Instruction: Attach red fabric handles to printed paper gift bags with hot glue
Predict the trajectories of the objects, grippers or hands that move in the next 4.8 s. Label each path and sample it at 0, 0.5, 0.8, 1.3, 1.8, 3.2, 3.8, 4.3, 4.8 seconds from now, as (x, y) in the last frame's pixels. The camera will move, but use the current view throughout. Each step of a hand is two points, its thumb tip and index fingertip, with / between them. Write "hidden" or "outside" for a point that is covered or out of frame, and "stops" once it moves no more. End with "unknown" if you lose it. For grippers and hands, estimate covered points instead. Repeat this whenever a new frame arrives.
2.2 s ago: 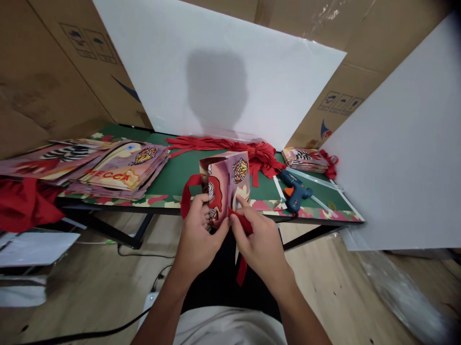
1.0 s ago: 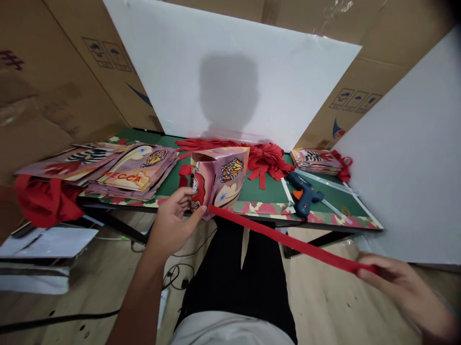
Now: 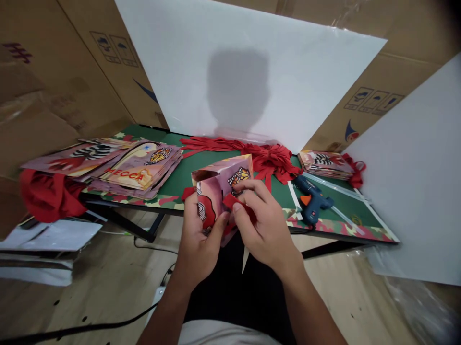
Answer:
printed paper gift bag: (222, 190) (220, 190) (218, 187) (213, 169) stops
red fabric handle strip: (232, 205) (234, 214) (243, 230) (232, 224) (228, 221) stops
blue hot glue gun: (313, 199) (313, 199) (313, 199) (313, 199) (313, 199) (313, 199) (313, 199) (313, 199) (305, 193)
left hand: (226, 210)/(209, 190) (226, 212)/(209, 190) (229, 218)/(218, 191) (220, 195)/(229, 182) (219, 185)/(235, 180) (210, 209)/(215, 196) (209, 186)/(199, 166) (211, 189)/(202, 169) (211, 190)/(203, 169)
right hand: (239, 203)/(237, 215) (235, 206)/(232, 216) (237, 203)/(237, 216) (225, 189)/(243, 183) (236, 180)/(239, 179) (232, 190)/(224, 180) (232, 191)/(224, 185) (234, 199)/(229, 185) (302, 202)/(314, 213)

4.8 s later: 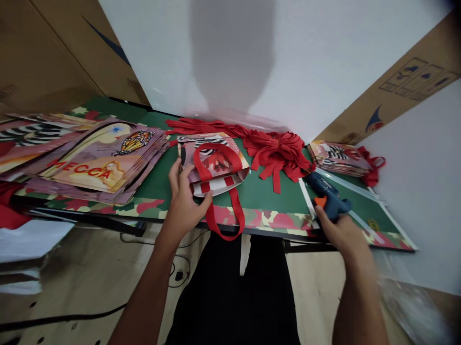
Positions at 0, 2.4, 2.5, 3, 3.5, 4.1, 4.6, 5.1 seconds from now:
blue hot glue gun: (330, 199) (249, 192) (251, 192) (259, 189) (252, 189) (274, 195) (247, 196) (245, 193)
left hand: (208, 191)/(197, 165) (217, 195)/(195, 164) (217, 195)/(195, 164) (215, 197)/(195, 164) (215, 197)/(197, 165) (214, 197)/(197, 165) (216, 198)/(196, 164) (219, 199)/(195, 163)
right hand: (318, 205)/(329, 217) (243, 208)/(248, 209) (244, 208)/(248, 208) (250, 211)/(257, 212) (246, 213)/(260, 221) (262, 215)/(259, 202) (237, 208)/(233, 206) (238, 208)/(234, 208)

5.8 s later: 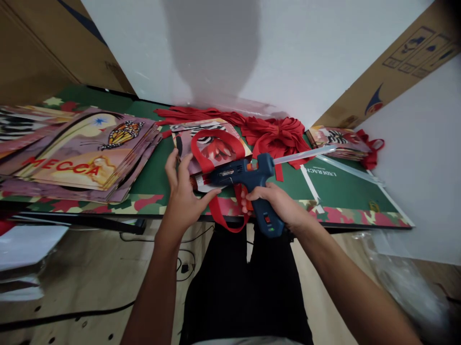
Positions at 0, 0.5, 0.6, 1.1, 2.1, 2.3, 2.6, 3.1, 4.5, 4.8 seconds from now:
blue hot glue gun: (254, 180) (264, 178) (266, 177) (273, 173) (285, 175) (273, 179) (263, 175) (286, 181) (327, 189) (326, 188)
right hand: (247, 197)/(247, 204) (255, 197)/(257, 201) (256, 197)/(258, 202) (259, 195)/(272, 203) (265, 195)/(264, 194) (257, 201)/(257, 201) (253, 200)/(258, 202) (277, 202)/(269, 196) (325, 186)/(327, 194) unknown

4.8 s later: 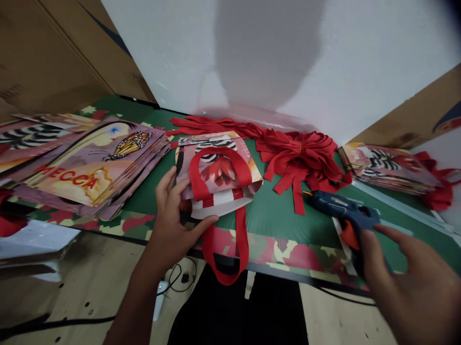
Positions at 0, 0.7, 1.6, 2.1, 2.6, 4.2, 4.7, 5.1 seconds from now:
red fabric handle strip: (226, 278) (222, 281) (227, 264) (227, 262) (229, 261) (230, 260) (226, 263) (217, 266)
left hand: (215, 214)/(193, 179) (205, 212)/(187, 183) (215, 221)/(216, 201) (215, 220)/(212, 200) (218, 222)/(214, 199) (223, 227)/(224, 203) (186, 168)/(186, 167) (198, 185)/(194, 176)

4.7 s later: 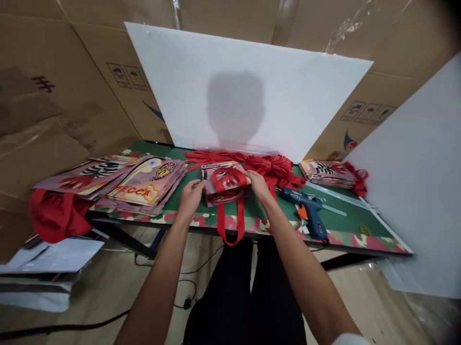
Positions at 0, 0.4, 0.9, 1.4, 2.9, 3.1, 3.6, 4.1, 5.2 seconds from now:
printed paper gift bag: (225, 182) (221, 190) (224, 190) (223, 188) (223, 190) (227, 191) (259, 193) (328, 180) (324, 168)
red fabric handle strip: (231, 241) (225, 246) (231, 248) (233, 252) (229, 252) (225, 251) (307, 234) (347, 195) (360, 175)
left hand: (203, 180)/(201, 181) (209, 191)/(206, 187) (217, 192)/(213, 189) (221, 190)/(222, 185) (213, 190)/(209, 180) (211, 187)/(204, 180) (235, 184)/(233, 184) (298, 210)/(297, 196) (285, 222)/(289, 226)
right hand: (248, 172)/(242, 170) (238, 190)/(234, 182) (241, 265)/(231, 267) (225, 182)/(224, 185) (237, 182)/(240, 180) (238, 185)/(239, 187) (282, 170)/(274, 173) (355, 188)/(337, 168) (331, 178)/(329, 171)

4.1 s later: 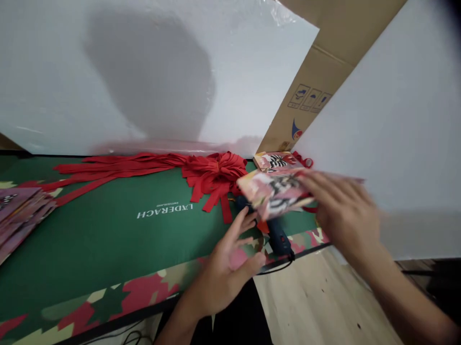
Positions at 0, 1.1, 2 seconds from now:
printed paper gift bag: (288, 190) (277, 163) (279, 162)
red fabric handle strip: (312, 209) (309, 167) (309, 163)
left hand: (257, 250)/(254, 219) (244, 255)/(249, 258) (243, 254)/(249, 258)
right hand: (318, 198)/(297, 174) (285, 173)/(282, 166) (293, 174)/(286, 167)

